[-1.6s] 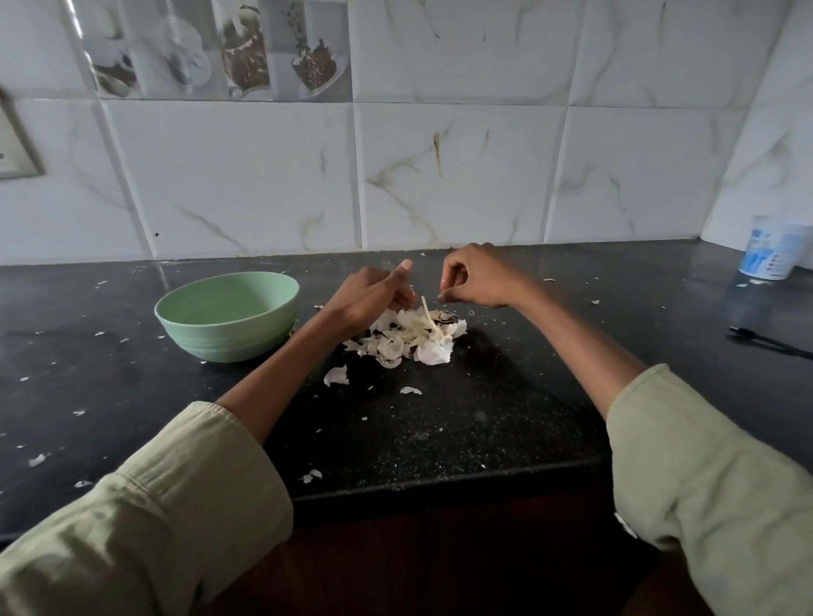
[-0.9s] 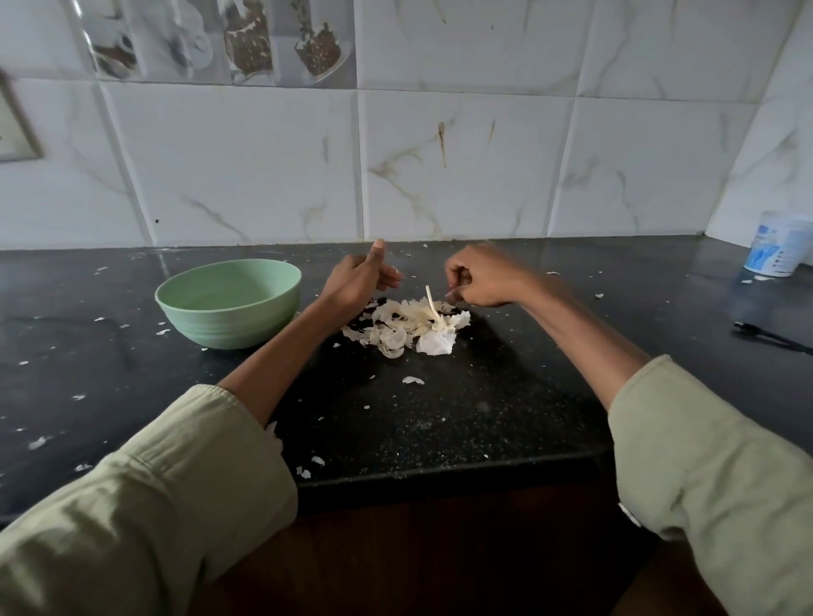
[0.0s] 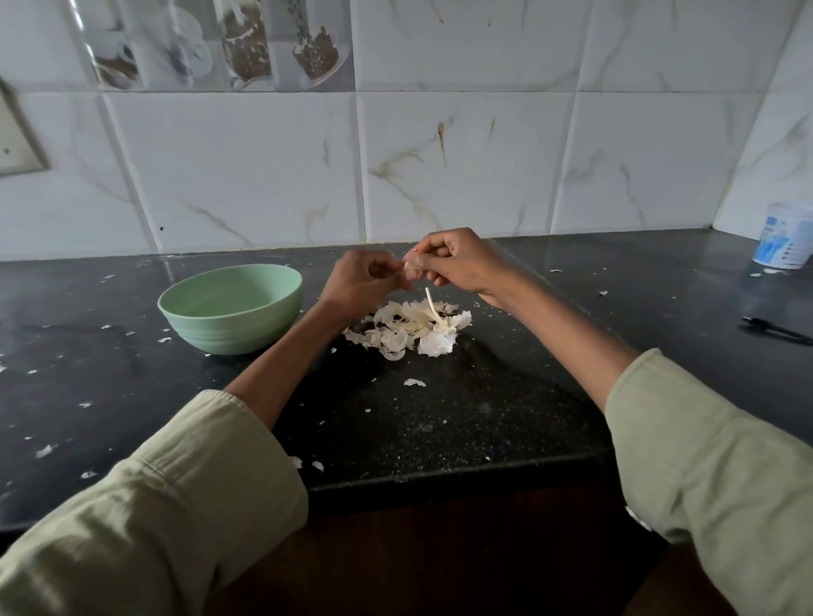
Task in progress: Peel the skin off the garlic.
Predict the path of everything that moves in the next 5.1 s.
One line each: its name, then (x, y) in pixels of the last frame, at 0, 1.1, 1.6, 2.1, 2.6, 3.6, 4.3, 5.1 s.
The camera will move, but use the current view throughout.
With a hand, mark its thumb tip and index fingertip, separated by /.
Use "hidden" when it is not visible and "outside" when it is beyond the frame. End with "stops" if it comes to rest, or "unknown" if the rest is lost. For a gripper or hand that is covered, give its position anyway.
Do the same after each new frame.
garlic clove: (413, 268) (411, 268) (419, 249) (412, 252) (408, 256) (404, 236) (383, 249) (382, 249)
left hand: (417, 276)/(409, 283) (402, 278)/(401, 280) (412, 282)/(403, 281) (408, 297)/(404, 293) (412, 257)/(403, 268) (396, 238)/(405, 263) (373, 273)/(386, 285) (375, 262)/(383, 271)
right hand: (416, 262)/(414, 263) (414, 263)/(412, 264) (422, 246)/(418, 247) (417, 262)/(414, 252) (414, 263)/(416, 253) (416, 242)/(420, 265) (428, 292)/(428, 283) (391, 256)/(385, 245)

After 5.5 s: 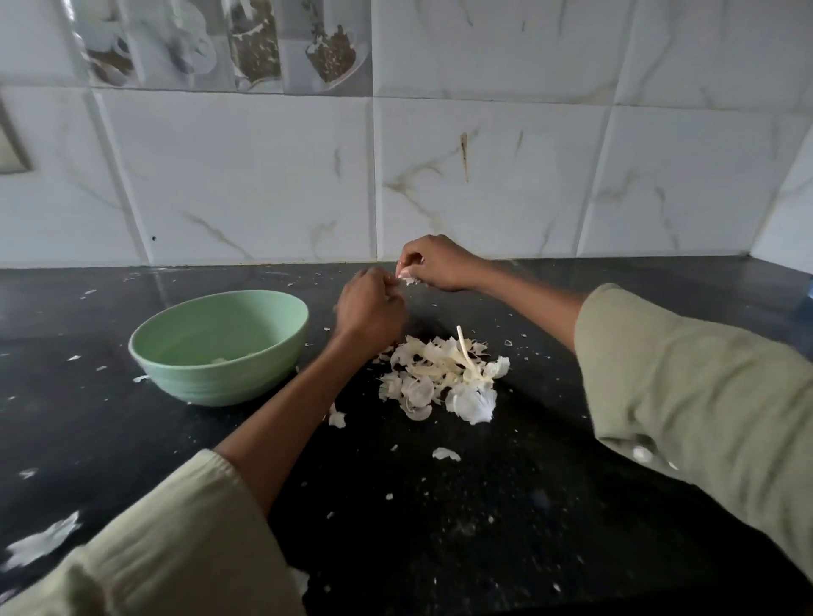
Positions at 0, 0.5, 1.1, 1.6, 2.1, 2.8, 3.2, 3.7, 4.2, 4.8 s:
garlic clove: (404, 274) (447, 287) (419, 273) (424, 280) (433, 275) (429, 262) (428, 261) (430, 261) (443, 260) (448, 273)
left hand: (394, 295)/(399, 285) (447, 283)/(431, 296) (415, 275)/(415, 290) (410, 261)/(410, 294) (425, 280)/(419, 277) (428, 267)/(427, 266) (425, 270)/(431, 271) (419, 286)/(432, 267) (428, 283)/(442, 264) (430, 271)/(433, 272)
right hand: (406, 273)/(406, 274) (442, 275)/(434, 278) (424, 279)/(432, 283) (434, 282)/(434, 274) (443, 278)/(440, 273) (438, 271)/(438, 275) (437, 269)/(443, 274) (444, 264)/(449, 269) (449, 264)/(449, 261) (437, 278)/(449, 283)

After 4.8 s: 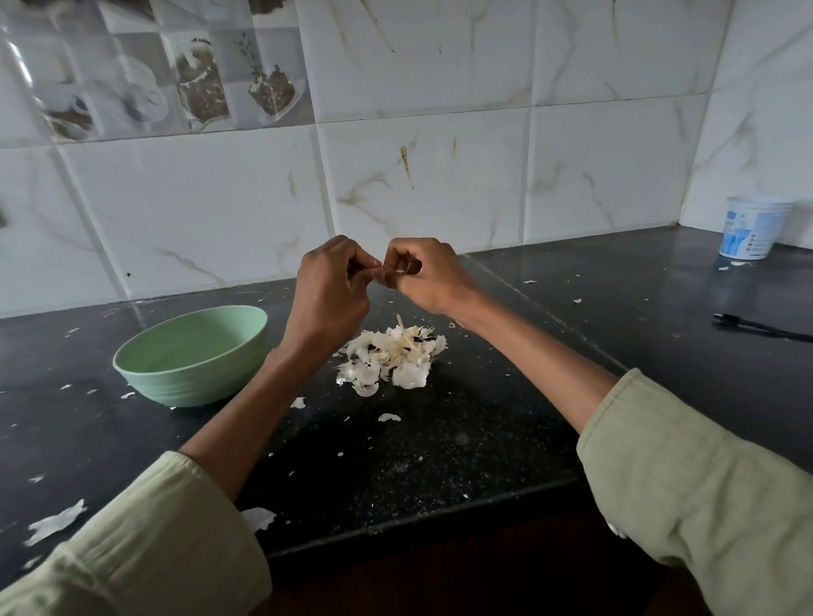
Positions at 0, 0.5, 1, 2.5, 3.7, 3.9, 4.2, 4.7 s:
garlic clove: (382, 271) (386, 272) (388, 283) hidden (386, 281) stops
left hand: (370, 271)/(372, 271) (373, 271)/(376, 268) (378, 282)/(377, 280) (339, 274)/(327, 298) (387, 297)/(373, 292) (383, 296)/(372, 299) (384, 299)/(376, 306) (373, 296)/(375, 301)
right hand: (377, 276)/(387, 279) (388, 285)/(390, 285) (390, 286)/(391, 287) (391, 296)/(414, 317) (394, 289)/(388, 279) (390, 290)/(391, 283) (387, 284)/(391, 284) (383, 285)/(391, 278)

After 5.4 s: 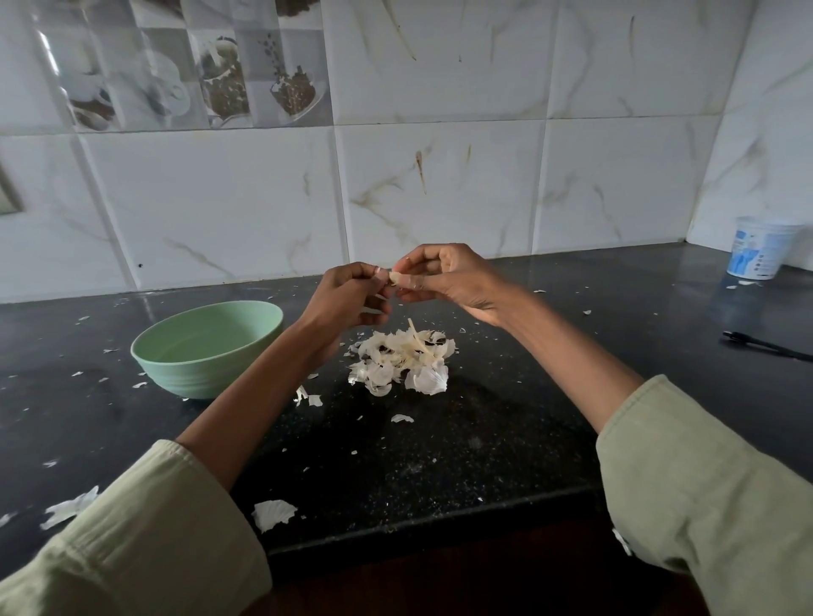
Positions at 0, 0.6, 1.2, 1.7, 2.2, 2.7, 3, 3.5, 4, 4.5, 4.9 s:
left hand: (382, 277)/(389, 288) (398, 284)/(384, 273) (391, 286)/(386, 274) (392, 283)/(388, 272) (387, 272)/(389, 269) (386, 278)/(383, 269) (386, 273)/(382, 271) (381, 254)/(384, 280) (384, 260)/(387, 275) (385, 259)/(399, 284) (382, 245)/(389, 277)
right hand: (401, 286)/(399, 276) (398, 282)/(401, 273) (399, 281)/(406, 278) (402, 271)/(405, 276) (406, 267)/(407, 291) (403, 276)/(405, 273) (399, 270)/(402, 269) (390, 269)/(395, 269) (392, 268)/(395, 268) (379, 269)/(397, 272) (392, 259)/(402, 263)

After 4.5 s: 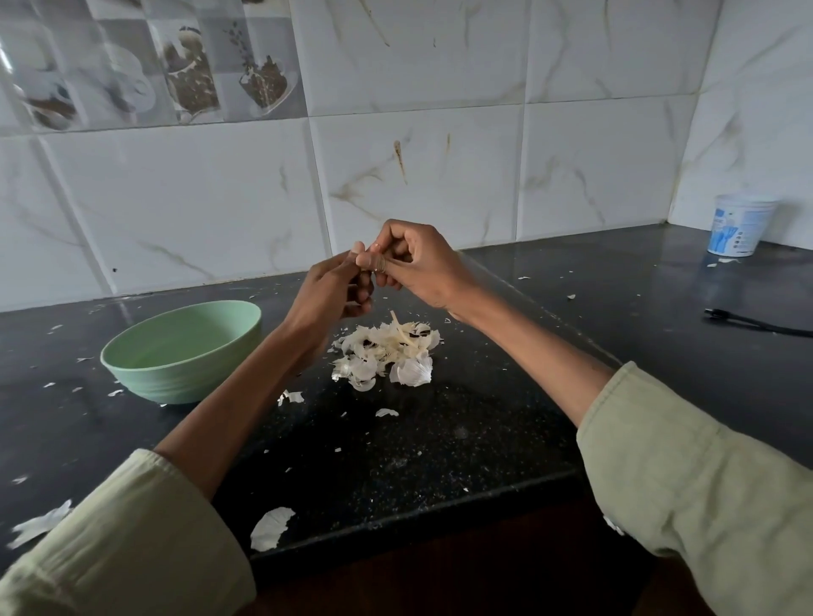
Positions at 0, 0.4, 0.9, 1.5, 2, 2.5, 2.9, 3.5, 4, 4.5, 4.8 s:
garlic clove: (365, 262) (364, 254) (380, 245) (375, 266) (380, 260) (379, 258) (371, 265) (369, 261) (372, 272) (380, 271) (377, 261)
left hand: (363, 251)/(379, 276) (359, 237)/(368, 269) (382, 282)/(371, 283) (382, 276)/(367, 265) (373, 265)/(369, 270) (374, 263)/(363, 268) (372, 265)/(370, 277) (369, 267)/(366, 267) (367, 281)/(365, 292) (377, 280)/(372, 288) (359, 282)/(373, 288)
right hand: (358, 262)/(376, 264) (371, 251)/(381, 255) (388, 244)/(381, 250) (377, 267)/(381, 260) (384, 264)/(384, 259) (391, 253)/(378, 255) (379, 272)/(382, 263) (381, 261)/(382, 255) (376, 272)/(376, 267) (391, 279)/(383, 271) (389, 264)/(388, 262)

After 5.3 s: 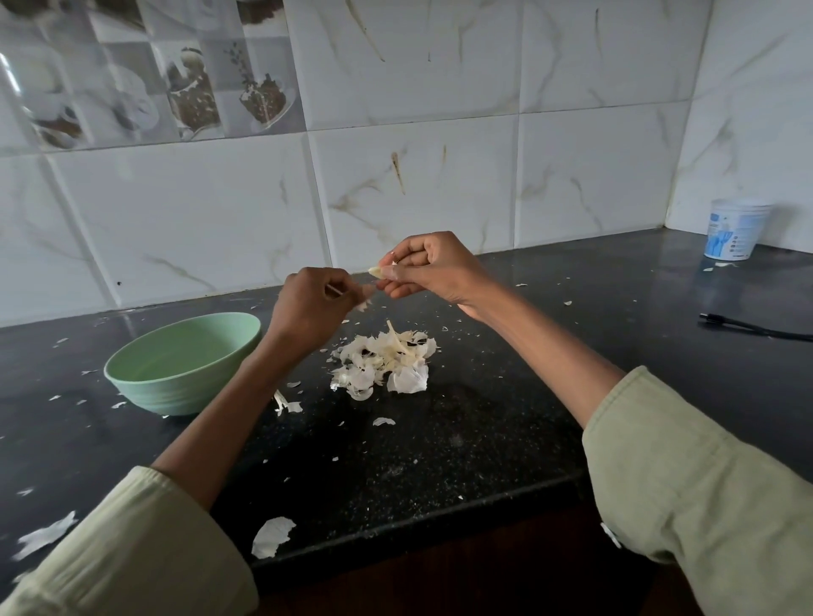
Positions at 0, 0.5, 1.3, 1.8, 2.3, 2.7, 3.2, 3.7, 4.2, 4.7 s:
garlic clove: (376, 271) (373, 279) (371, 280) (358, 268) (368, 279) (348, 273) hidden hidden hidden hidden
left hand: (374, 289)/(364, 303) (365, 299)/(368, 308) (374, 289)/(366, 285) (352, 272)/(375, 283) (370, 285)/(378, 289) (348, 270)/(359, 282) (236, 274)/(232, 299) (238, 302)/(231, 320) (264, 262)/(269, 284) (366, 320)/(361, 324)
right hand: (387, 277)/(388, 269) (384, 285)/(387, 273) (381, 274)/(377, 269) (390, 251)/(385, 255) (378, 275)/(382, 272) (390, 276)/(354, 265) (387, 289)/(371, 295) (386, 305)/(372, 313) (382, 302)/(378, 309) (390, 327)/(398, 321)

